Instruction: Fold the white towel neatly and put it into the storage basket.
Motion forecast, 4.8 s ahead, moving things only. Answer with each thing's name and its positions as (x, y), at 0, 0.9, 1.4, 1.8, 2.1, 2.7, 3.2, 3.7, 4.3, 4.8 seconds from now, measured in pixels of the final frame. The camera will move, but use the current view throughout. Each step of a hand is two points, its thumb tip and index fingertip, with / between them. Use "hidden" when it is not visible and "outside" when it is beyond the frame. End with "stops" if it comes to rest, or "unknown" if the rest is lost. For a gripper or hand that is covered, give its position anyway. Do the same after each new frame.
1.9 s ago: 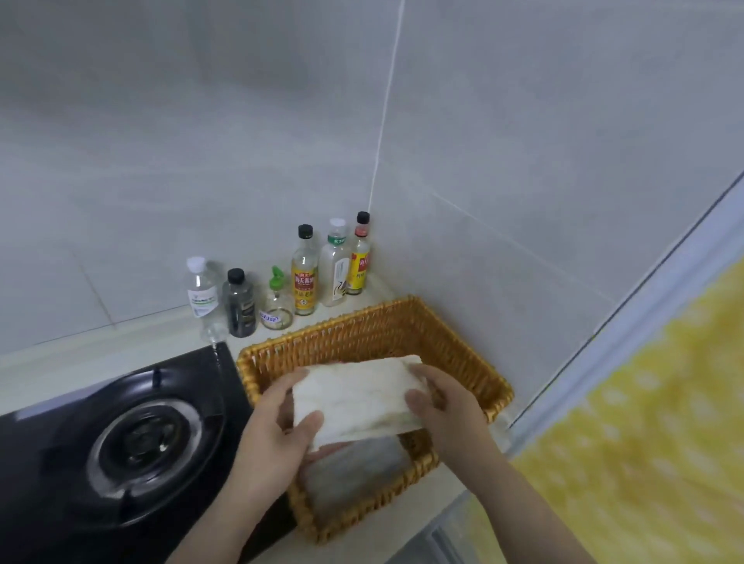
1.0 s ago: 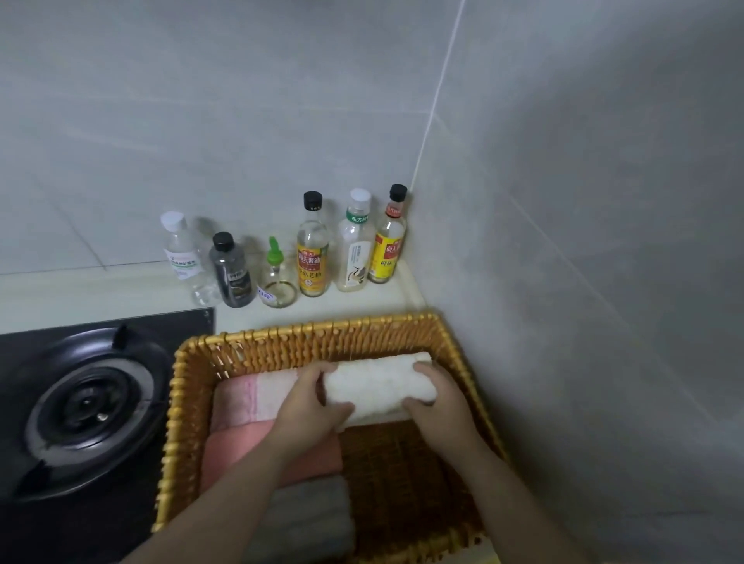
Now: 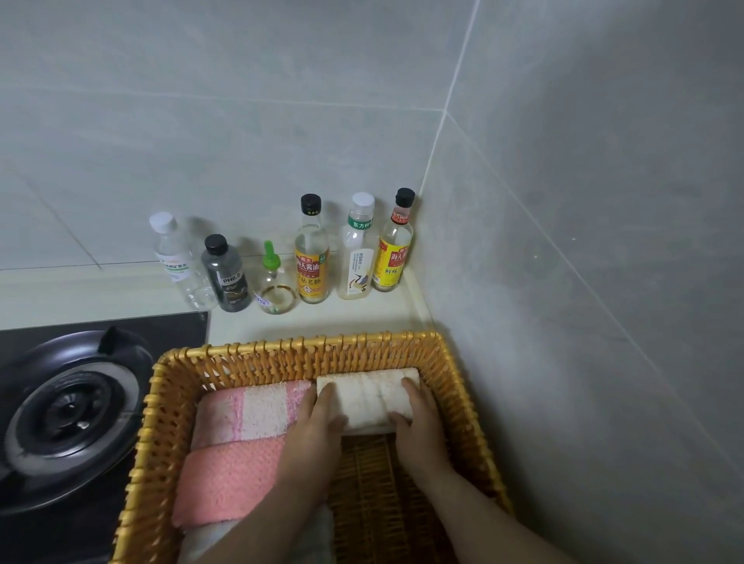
left hand: (341, 413)/(330, 379) (353, 408)/(323, 371) (342, 413)/(310, 390) (341, 414)/(311, 398) (343, 412)/(312, 376) (300, 418)/(305, 394) outside/(6, 557) unknown
right hand: (395, 411)/(403, 377) (392, 391)/(401, 367) (378, 400)/(405, 367) (374, 403)/(405, 371) (376, 406)/(403, 371) (376, 393)/(367, 372) (233, 450)/(203, 438) outside unknown

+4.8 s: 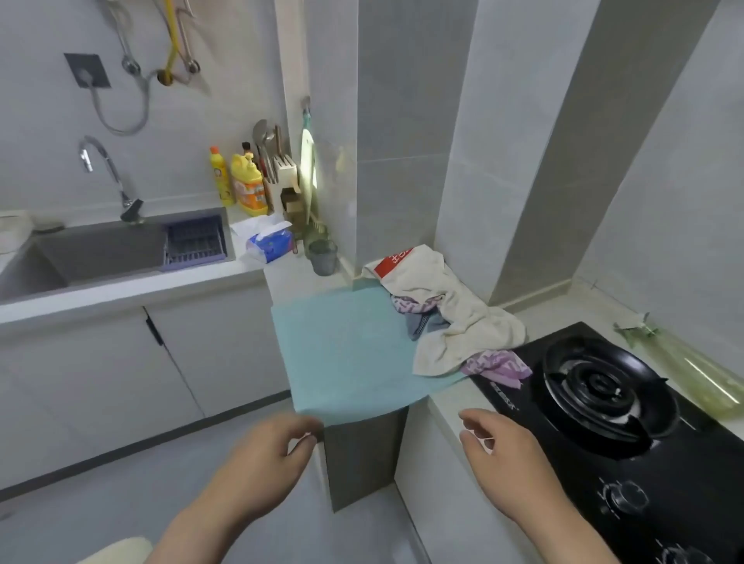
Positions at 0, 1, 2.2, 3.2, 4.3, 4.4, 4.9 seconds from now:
white towel with red stripe and lettering: (448, 305) (448, 305) (448, 305) (449, 300) (342, 324) (331, 331) (327, 343)
left hand: (314, 435)/(332, 431) (365, 268)/(372, 262) (410, 285)/(421, 280) (428, 276)/(425, 283) (321, 283)/(318, 291) (311, 291)/(307, 299) (301, 318)/(296, 315)
right hand: (463, 433)/(455, 411) (432, 298)/(430, 289) (442, 327)/(448, 318) (452, 321)/(462, 316) (340, 336)/(334, 345) (323, 341)/(314, 347) (330, 349)/(334, 361)

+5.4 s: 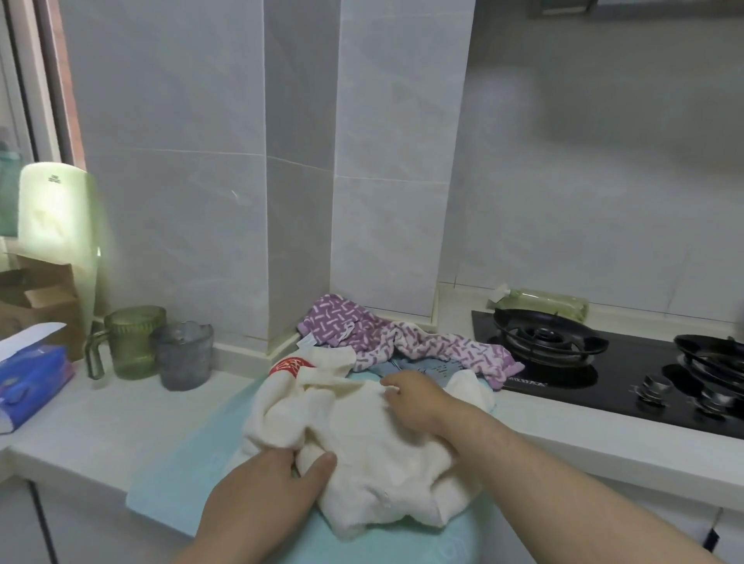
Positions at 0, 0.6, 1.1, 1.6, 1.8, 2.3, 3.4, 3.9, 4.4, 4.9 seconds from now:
white towel with red stripe and lettering: (363, 440) (362, 440) (374, 433) (393, 422) (403, 398) (386, 345) (412, 313) (374, 332) (373, 375) (362, 418)
left hand: (333, 443)/(301, 476) (353, 475)/(330, 469) (400, 470)/(350, 427) (343, 442)/(334, 390) (314, 399)/(323, 356) (239, 204)/(254, 162) (139, 57)/(138, 95) (164, 80)/(169, 95) (261, 287)/(266, 299) (302, 385)/(301, 356)
right hand: (388, 390)/(380, 379) (389, 392)/(408, 398) (410, 381)/(415, 374) (442, 341)/(434, 344) (466, 321)/(466, 311) (536, 222)/(527, 189) (690, 92)/(683, 133) (647, 141)/(622, 183) (503, 308)/(498, 313) (407, 393)/(425, 348)

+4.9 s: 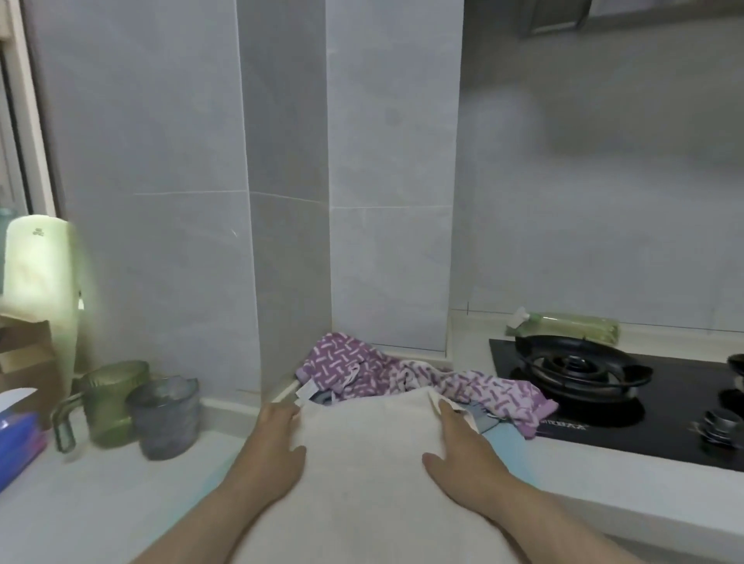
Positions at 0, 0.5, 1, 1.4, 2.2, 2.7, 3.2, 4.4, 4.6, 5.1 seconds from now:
white towel with red stripe and lettering: (372, 483) (376, 498) (370, 515) (370, 515) (365, 534) (365, 530) (362, 527) outside outside outside
left hand: (300, 447)/(299, 410) (342, 449)/(333, 415) (335, 485)/(332, 465) outside/(316, 527) outside outside (200, 545)/(188, 553) outside outside outside
right hand: (423, 451)/(440, 393) (408, 444)/(418, 410) (399, 501)/(403, 481) outside/(438, 516) outside outside outside outside outside outside

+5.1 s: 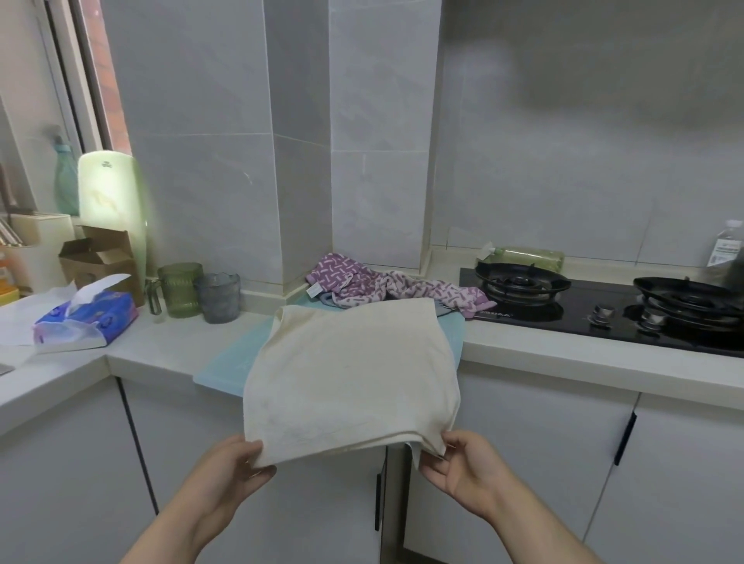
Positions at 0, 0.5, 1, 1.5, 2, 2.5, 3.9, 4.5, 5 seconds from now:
white towel with red stripe and lettering: (352, 381) (357, 363) (358, 295) (361, 233) (369, 216) (359, 212) (350, 330) (355, 349) (353, 352)
left hand: (261, 448)/(272, 444) (233, 379)/(235, 367) (237, 265)/(247, 258) (213, 104)/(229, 138) (212, 87)/(215, 98) (176, 70)/(182, 52) (269, 245)/(271, 261) (262, 328)/(262, 324) (265, 356)/(253, 363)
right hand: (434, 443)/(423, 435) (484, 393)/(488, 396) (481, 279)/(473, 269) (510, 117)/(497, 127) (533, 83)/(517, 97) (540, 47)/(533, 78) (422, 249)/(421, 250) (442, 317)/(442, 313) (451, 357)/(453, 354)

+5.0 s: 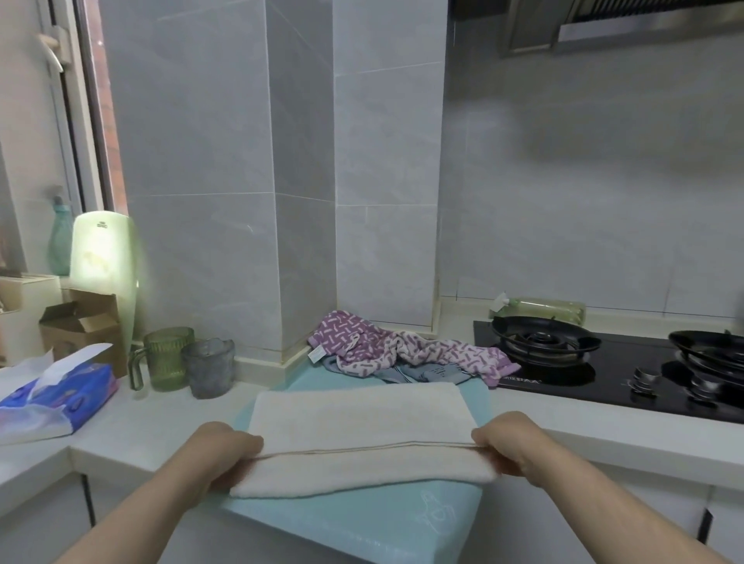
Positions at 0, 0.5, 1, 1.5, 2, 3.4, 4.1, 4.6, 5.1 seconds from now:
white towel with red stripe and lettering: (363, 440) (367, 439) (355, 442) (351, 447) (351, 446) (352, 455) (351, 453) (349, 428) (351, 431)
left hand: (257, 450)/(243, 458) (246, 477)/(246, 487) (207, 480)/(204, 472) (226, 443)/(221, 458) (237, 442)/(231, 444) (203, 483)/(202, 484) (253, 409)/(241, 411) (255, 396)/(264, 389) (292, 404)/(284, 375)
right hand: (480, 444)/(482, 440) (489, 461)/(487, 471) (485, 492)/(478, 493) (475, 458)/(474, 463) (463, 446)/(464, 447) (481, 503)/(470, 500) (452, 412)/(450, 419) (444, 402)/(435, 390) (423, 391)/(426, 384)

